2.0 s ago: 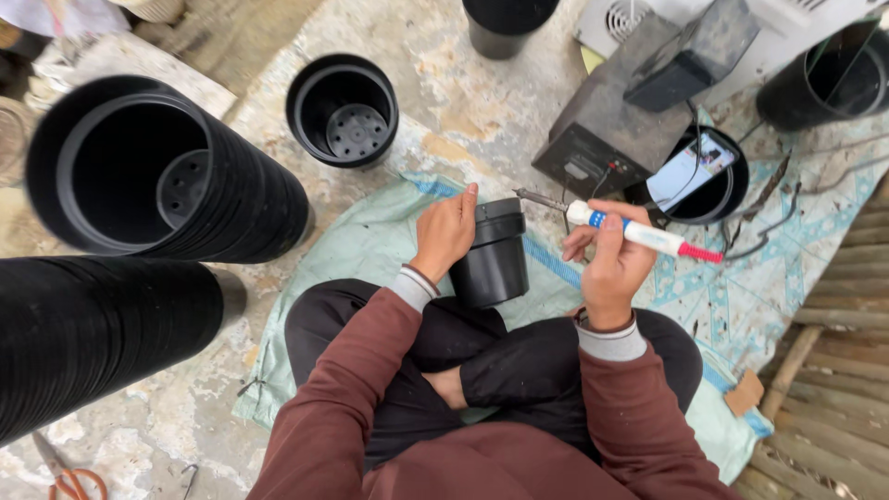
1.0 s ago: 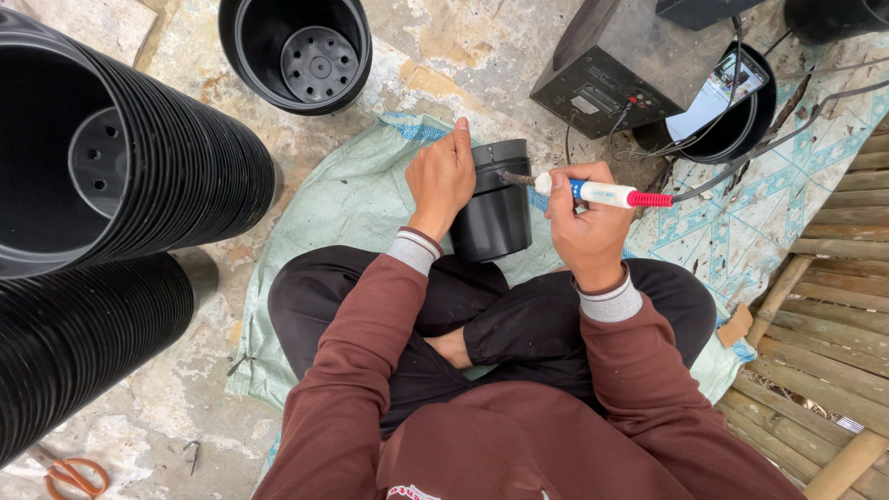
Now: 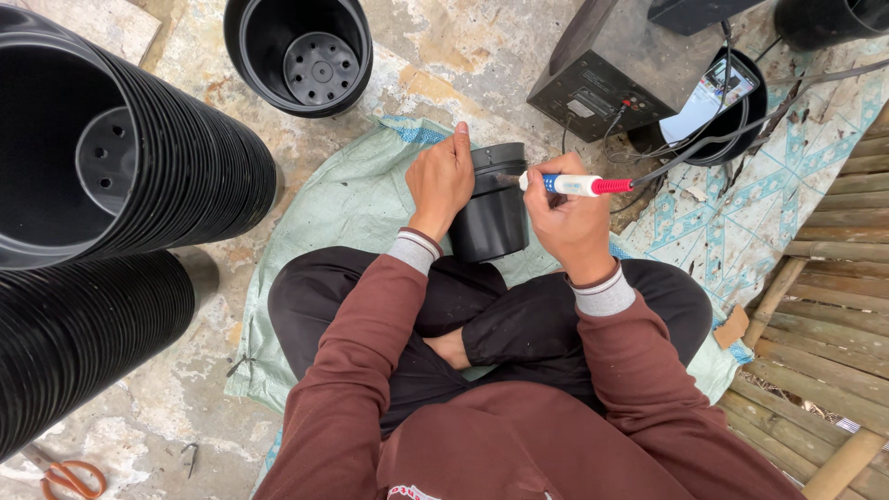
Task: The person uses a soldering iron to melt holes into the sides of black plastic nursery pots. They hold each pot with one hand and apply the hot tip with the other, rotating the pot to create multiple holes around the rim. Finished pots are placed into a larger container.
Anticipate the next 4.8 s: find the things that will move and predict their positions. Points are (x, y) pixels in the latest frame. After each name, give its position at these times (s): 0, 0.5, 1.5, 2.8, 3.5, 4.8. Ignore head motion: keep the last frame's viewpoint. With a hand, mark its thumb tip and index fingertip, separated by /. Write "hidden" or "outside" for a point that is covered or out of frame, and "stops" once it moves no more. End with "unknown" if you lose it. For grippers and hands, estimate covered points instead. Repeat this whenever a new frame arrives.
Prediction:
white soldering iron with red end: (567, 185) (560, 180) (583, 139) (584, 203) (580, 197) (558, 187)
black plastic nursery pot: (488, 203) (487, 203) (501, 225) (488, 211) stops
left hand: (464, 124)/(463, 163) (463, 124)/(462, 162) (412, 128)/(421, 167) (462, 143)/(461, 175) stops
right hand: (530, 174)/(538, 178) (523, 171)/(532, 177) (623, 123)/(582, 118) (551, 188)/(557, 189) (549, 184)/(554, 185) (521, 180)/(528, 179)

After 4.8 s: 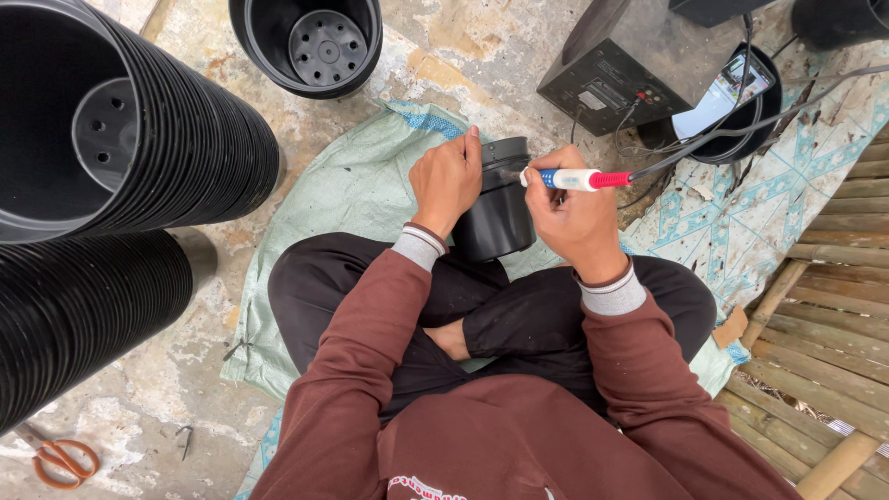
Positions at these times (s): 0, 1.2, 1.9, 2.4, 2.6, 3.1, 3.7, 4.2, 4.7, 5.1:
white soldering iron with red end: (567, 179) (624, 183) (608, 127) (619, 123) (636, 139) (645, 169) (595, 201) (588, 196) (583, 194) (570, 185)
left hand: (475, 129)/(472, 165) (466, 128)/(463, 163) (398, 116)/(442, 126) (464, 152)/(460, 185) (456, 140)/(450, 179) (454, 131)/(453, 168) stops
right hand: (530, 171)/(537, 171) (578, 178)/(587, 158) (616, 125)/(598, 113) (621, 121)/(606, 100) (633, 116)/(616, 118) (619, 139)/(614, 161) (571, 174)/(565, 184) (566, 170)/(560, 181) (556, 169)/(552, 181) (541, 162)/(545, 179)

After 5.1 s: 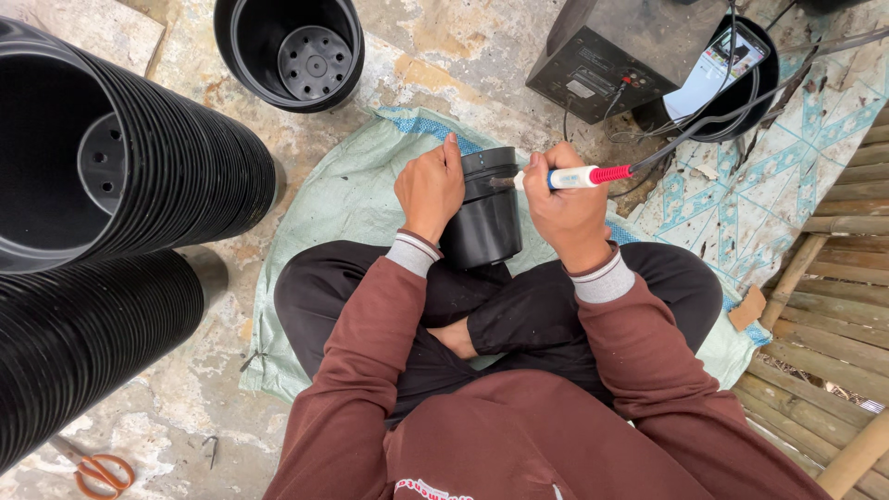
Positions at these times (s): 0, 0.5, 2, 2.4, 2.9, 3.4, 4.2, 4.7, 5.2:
white soldering iron with red end: (564, 178) (554, 182) (712, 106) (693, 90) (679, 95) (669, 99) (660, 99) (653, 132) (661, 113)
black plastic nursery pot: (481, 208) (478, 207) (401, 168) outside outside (55, 162) stops
black plastic nursery pot: (290, 47) (290, 47) (290, 47) (290, 47) (290, 47) outside outside (514, 149) (481, 166)
left hand: (453, 137)/(453, 174) (449, 134)/(450, 171) (272, 218)/(307, 173) outside (71, 124)/(13, 105) (314, 32)/(305, 28) (326, 33)/(309, 37) (448, 137)/(432, 119) (473, 174)/(449, 118)
right hand: (532, 157)/(539, 175) (524, 159)/(530, 174) (749, 82)/(708, 99) (727, 59)/(691, 77) (705, 65)/(672, 84) (689, 69)/(659, 88) (675, 70)/(645, 88) (678, 151)/(681, 98) (675, 108)/(654, 88)

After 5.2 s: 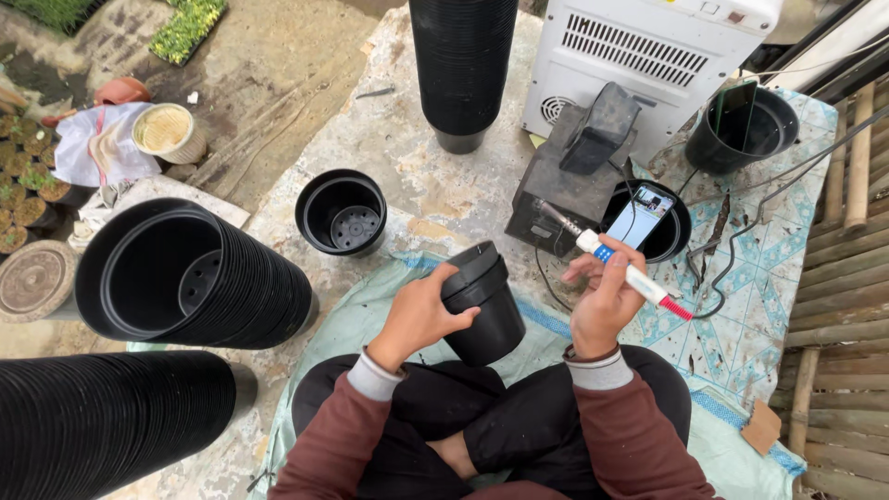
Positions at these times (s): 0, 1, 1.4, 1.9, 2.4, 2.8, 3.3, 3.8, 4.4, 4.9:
white soldering iron with red end: (611, 258) (585, 314) (580, 320) (577, 318) (575, 315) (560, 311) (551, 304) (544, 306) (585, 273) (572, 272)
black plastic nursery pot: (481, 304) (491, 332) (495, 338) (498, 336) (499, 336) (496, 334) (495, 333) (494, 333) (502, 349) (506, 350)
left hand: (475, 311)/(455, 270) (471, 278)/(466, 303) (471, 282)/(471, 310) (472, 280)/(472, 307) (473, 280)/(471, 310) (469, 278)/(471, 301) (467, 278)/(469, 302) (468, 278)/(467, 307) (457, 277)/(457, 306) (455, 291)/(466, 279)
right hand: (619, 255)/(602, 242) (562, 300)/(559, 305) (556, 308)/(555, 313) unknown

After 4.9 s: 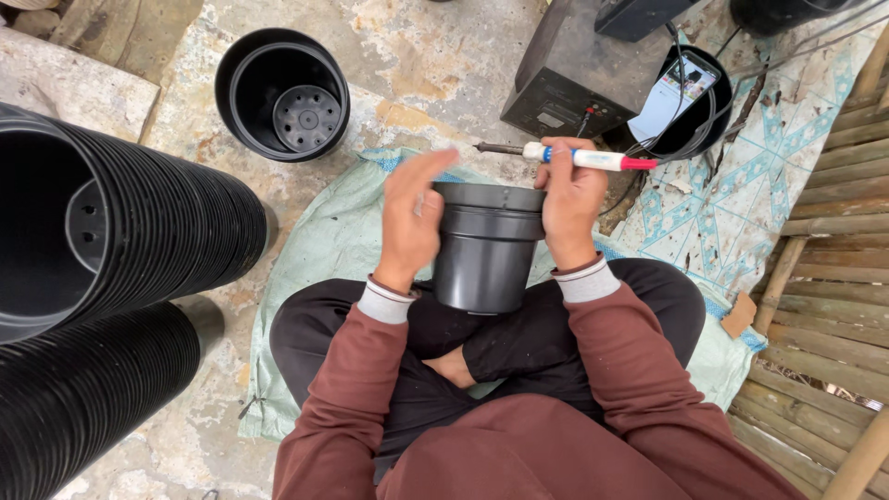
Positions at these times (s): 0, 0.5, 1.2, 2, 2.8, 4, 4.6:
white soldering iron with red end: (567, 156) (596, 175) (563, 203) (549, 196) (540, 193) (649, 162) (654, 152)
black plastic nursery pot: (486, 247) (481, 232) (475, 227) (474, 228) (473, 226) (466, 225) (463, 222)
left hand: (430, 187)/(441, 168) (434, 175)/(434, 202) (434, 170)/(434, 199) (432, 170)/(432, 199) (432, 168)/(433, 197) (421, 169)/(423, 192) (419, 166)/(421, 188)
right hand: (561, 137)/(547, 141) (569, 161)/(565, 162) (536, 191)/(536, 194) (520, 189)/(523, 194) (508, 187)/(513, 194) (667, 143)/(641, 157) (683, 138)/(645, 145)

